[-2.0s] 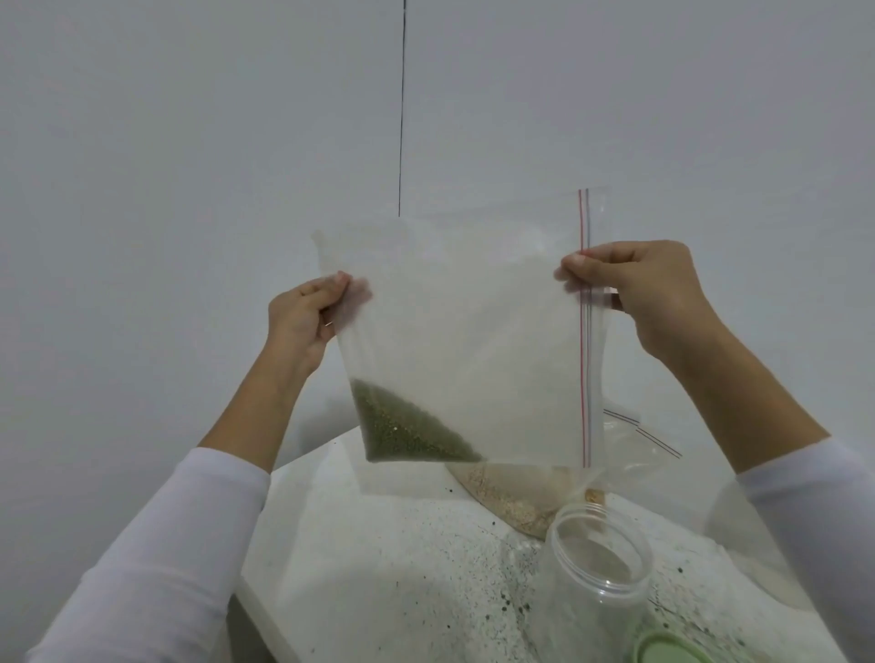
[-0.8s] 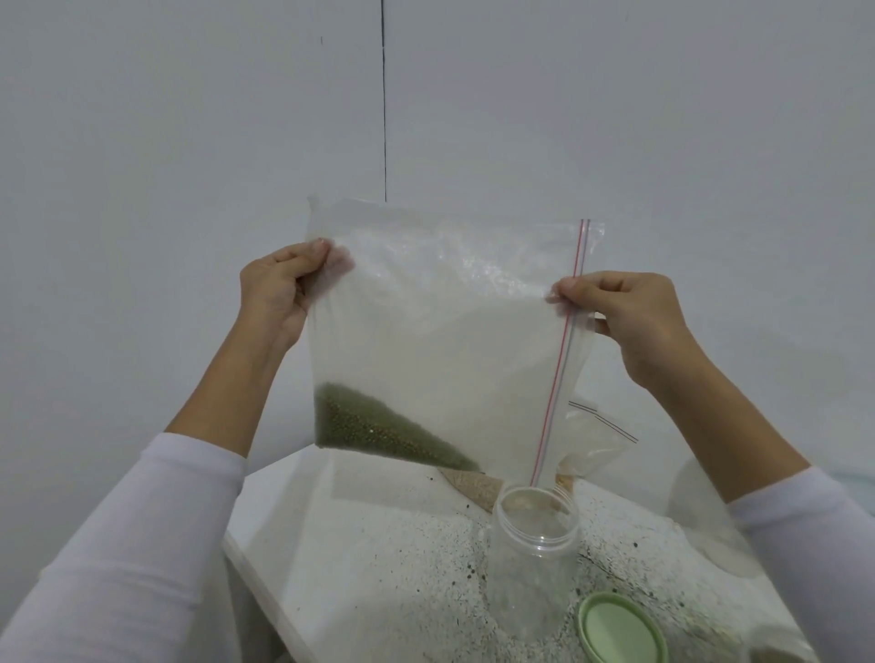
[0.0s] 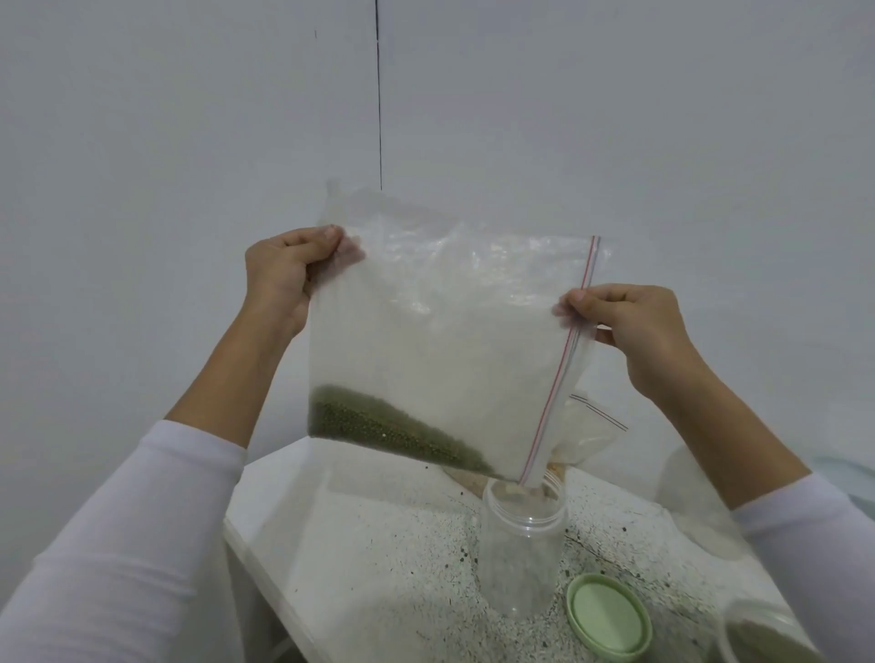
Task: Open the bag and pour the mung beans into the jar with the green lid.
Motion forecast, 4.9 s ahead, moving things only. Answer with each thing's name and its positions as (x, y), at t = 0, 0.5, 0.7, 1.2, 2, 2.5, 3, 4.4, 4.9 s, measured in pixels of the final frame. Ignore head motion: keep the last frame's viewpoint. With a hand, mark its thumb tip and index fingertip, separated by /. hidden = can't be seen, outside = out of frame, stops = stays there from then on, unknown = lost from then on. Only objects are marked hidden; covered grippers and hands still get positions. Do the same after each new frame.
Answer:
left hand: (339, 238)/(341, 239) (345, 238)/(345, 238) (349, 240)/(350, 240) (358, 236)/(359, 239) (361, 230)/(362, 233) (351, 232)/(354, 233) (355, 232)/(356, 235) (361, 223)/(360, 221) (364, 226)/(363, 224)
right hand: (570, 294)/(565, 300) (571, 302)/(566, 308) (568, 307)/(565, 314) (576, 311)/(571, 318) (579, 312)/(576, 318) (574, 307)/(572, 313) (570, 306)/(566, 314) stops

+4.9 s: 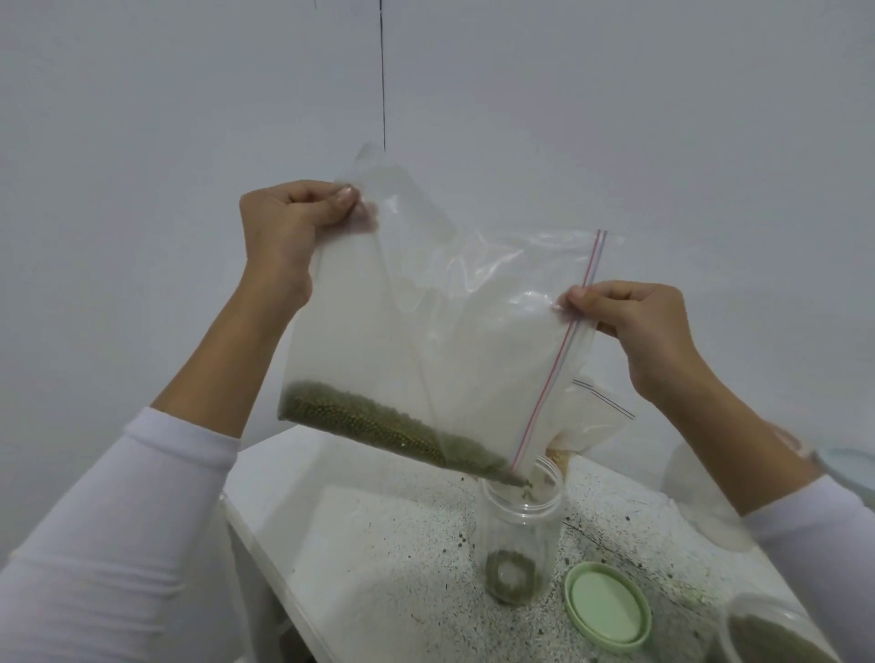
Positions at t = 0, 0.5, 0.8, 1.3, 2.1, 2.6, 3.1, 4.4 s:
left hand: (354, 199)/(353, 196) (355, 187)/(355, 189) (356, 187)/(356, 187) (360, 200)/(362, 200) (359, 186)/(358, 183) (367, 182)/(369, 179) (378, 184)/(379, 184) (368, 182)/(367, 182)
right hand: (570, 288)/(565, 296) (579, 281)/(575, 286) (576, 283)/(574, 289) (564, 283)/(562, 292) (566, 276)/(560, 285) (563, 278)/(560, 286) (562, 277)/(558, 286) (552, 279)/(549, 291)

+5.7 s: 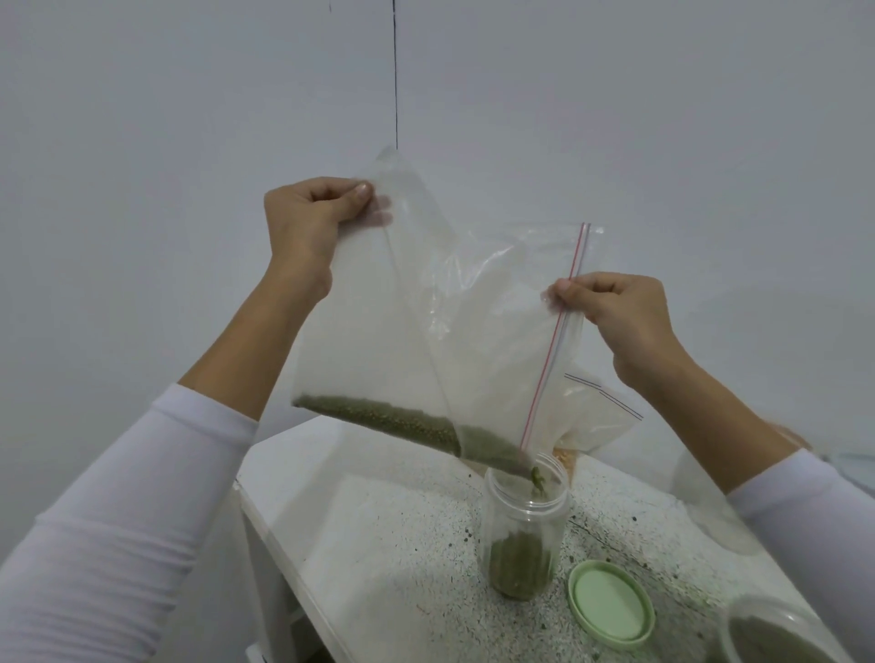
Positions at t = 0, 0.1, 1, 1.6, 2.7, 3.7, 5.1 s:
left hand: (370, 196)/(372, 196) (373, 199)/(377, 199) (356, 191)/(357, 191) (366, 186)/(369, 186) (379, 183)/(381, 185) (380, 181)/(381, 184) (387, 182)/(388, 184)
right hand: (556, 281)/(550, 290) (549, 288)/(545, 298) (543, 269)/(537, 279) (551, 274)/(547, 283) (560, 277)/(558, 285) (561, 281)/(557, 288) (559, 286)/(555, 291)

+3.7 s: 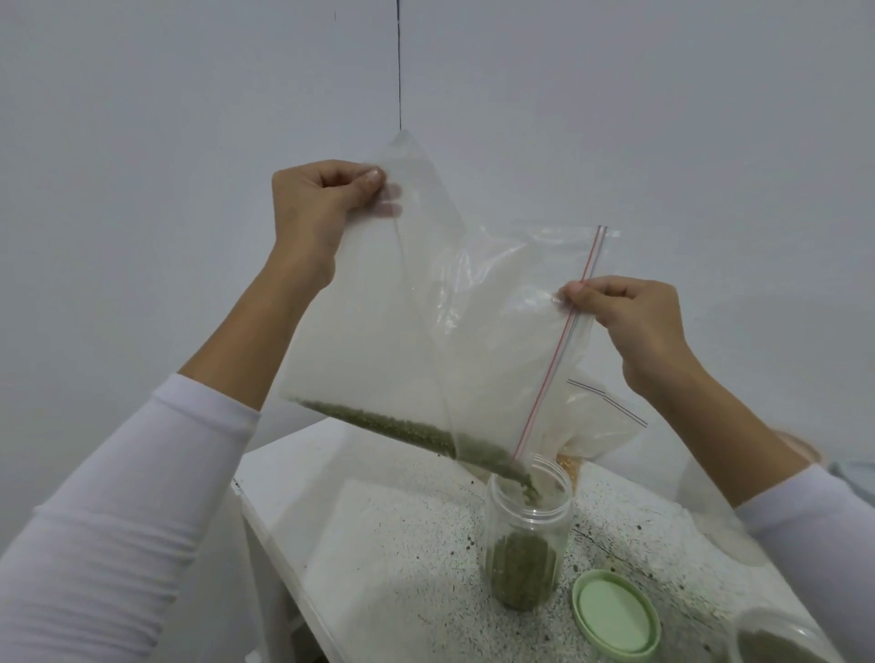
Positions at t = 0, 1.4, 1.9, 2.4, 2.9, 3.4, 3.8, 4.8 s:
clear zip bag with red and blue seal: (442, 325) (440, 334) (454, 322) (463, 325) (467, 341) (465, 340) (472, 336) (475, 338)
left hand: (383, 186)/(384, 189) (390, 187)/(391, 189) (398, 179)/(399, 181) (410, 179)/(413, 184) (421, 185)/(423, 189) (416, 182)/(418, 186) (420, 182)/(422, 187) (436, 179)/(438, 184)
right hand: (565, 286)/(560, 293) (563, 292)/(559, 296) (577, 290)/(570, 293) (590, 299)/(580, 301) (588, 306)/(578, 309) (590, 305)/(578, 306) (593, 300)/(585, 303) (600, 310)/(589, 311)

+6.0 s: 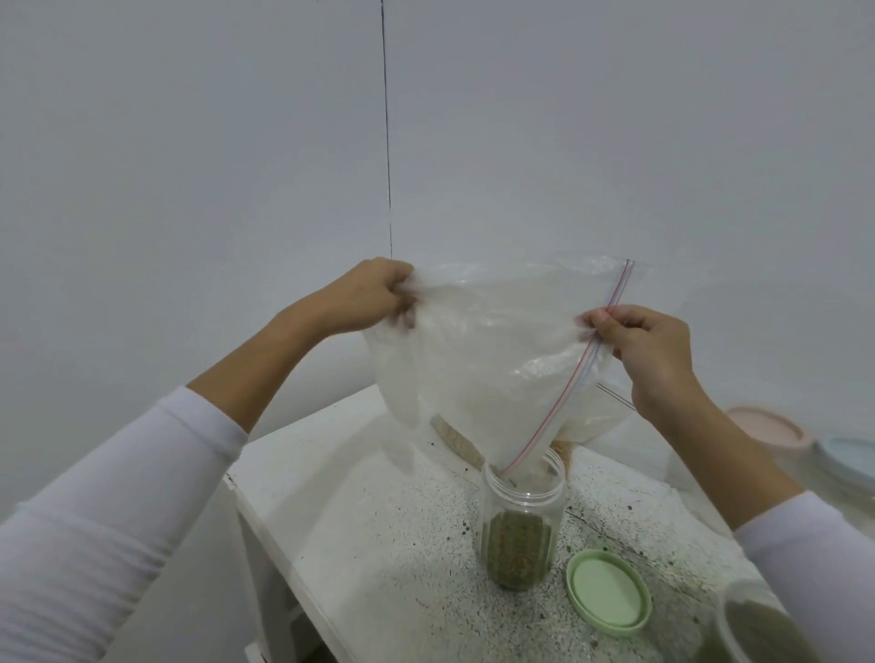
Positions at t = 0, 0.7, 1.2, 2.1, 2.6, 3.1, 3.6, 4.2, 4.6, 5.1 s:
clear zip bag with red and blue seal: (495, 355) (507, 364) (524, 367) (500, 328) (513, 338) (551, 352) (539, 337) (691, 371) outside outside
left hand: (404, 302)/(398, 311) (398, 346)/(422, 340) (451, 369)/(449, 361) (431, 345)/(395, 274) (475, 428)/(457, 327) (499, 413)/(514, 336) (462, 299)/(474, 297) (536, 272)/(558, 283) (865, 366)/outside outside
right hand: (594, 313)/(584, 314) (605, 324)/(597, 325) (621, 327)/(612, 328) (587, 269)/(583, 273) (602, 294)/(613, 291) (643, 286)/(638, 284) (643, 233)/(666, 223) (874, 292)/(874, 354) outside unknown

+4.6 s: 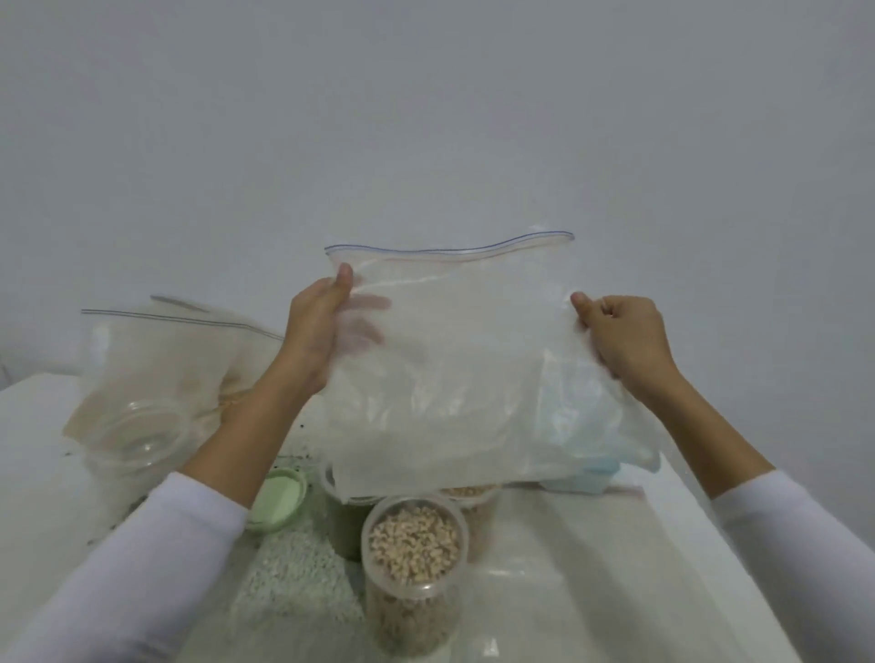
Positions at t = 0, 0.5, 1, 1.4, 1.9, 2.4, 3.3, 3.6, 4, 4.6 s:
clear zip bag with red and blue seal: (472, 372) (603, 553) (606, 589) (600, 597) (622, 606) (610, 609) (589, 609) stops
rectangular box with teal lid: (581, 431) (581, 431) (581, 431) (581, 431) (581, 431) (577, 440) (583, 450) stops
clear tub of yellow soybeans: (473, 517) (473, 517) (473, 517) (473, 517) (473, 517) (473, 517) (473, 517) (478, 478) (481, 491) (478, 504)
left hand: (349, 270)/(365, 283) (505, 406)/(469, 380) (565, 568)/(551, 552) (566, 577)/(545, 527) (587, 540)/(573, 529) (616, 552)/(580, 507) (519, 529)/(507, 422) (487, 496)/(494, 403) (486, 514)/(501, 422) (466, 607)/(480, 483)
right hand: (578, 290)/(582, 332) (686, 481)/(699, 527) (667, 509)/(684, 497) (603, 568)/(610, 524) (624, 522)/(625, 521) (598, 472)/(585, 449) (560, 497)/(551, 481) (499, 530)/(499, 483) (488, 583)/(484, 497) (478, 641)/(480, 599)

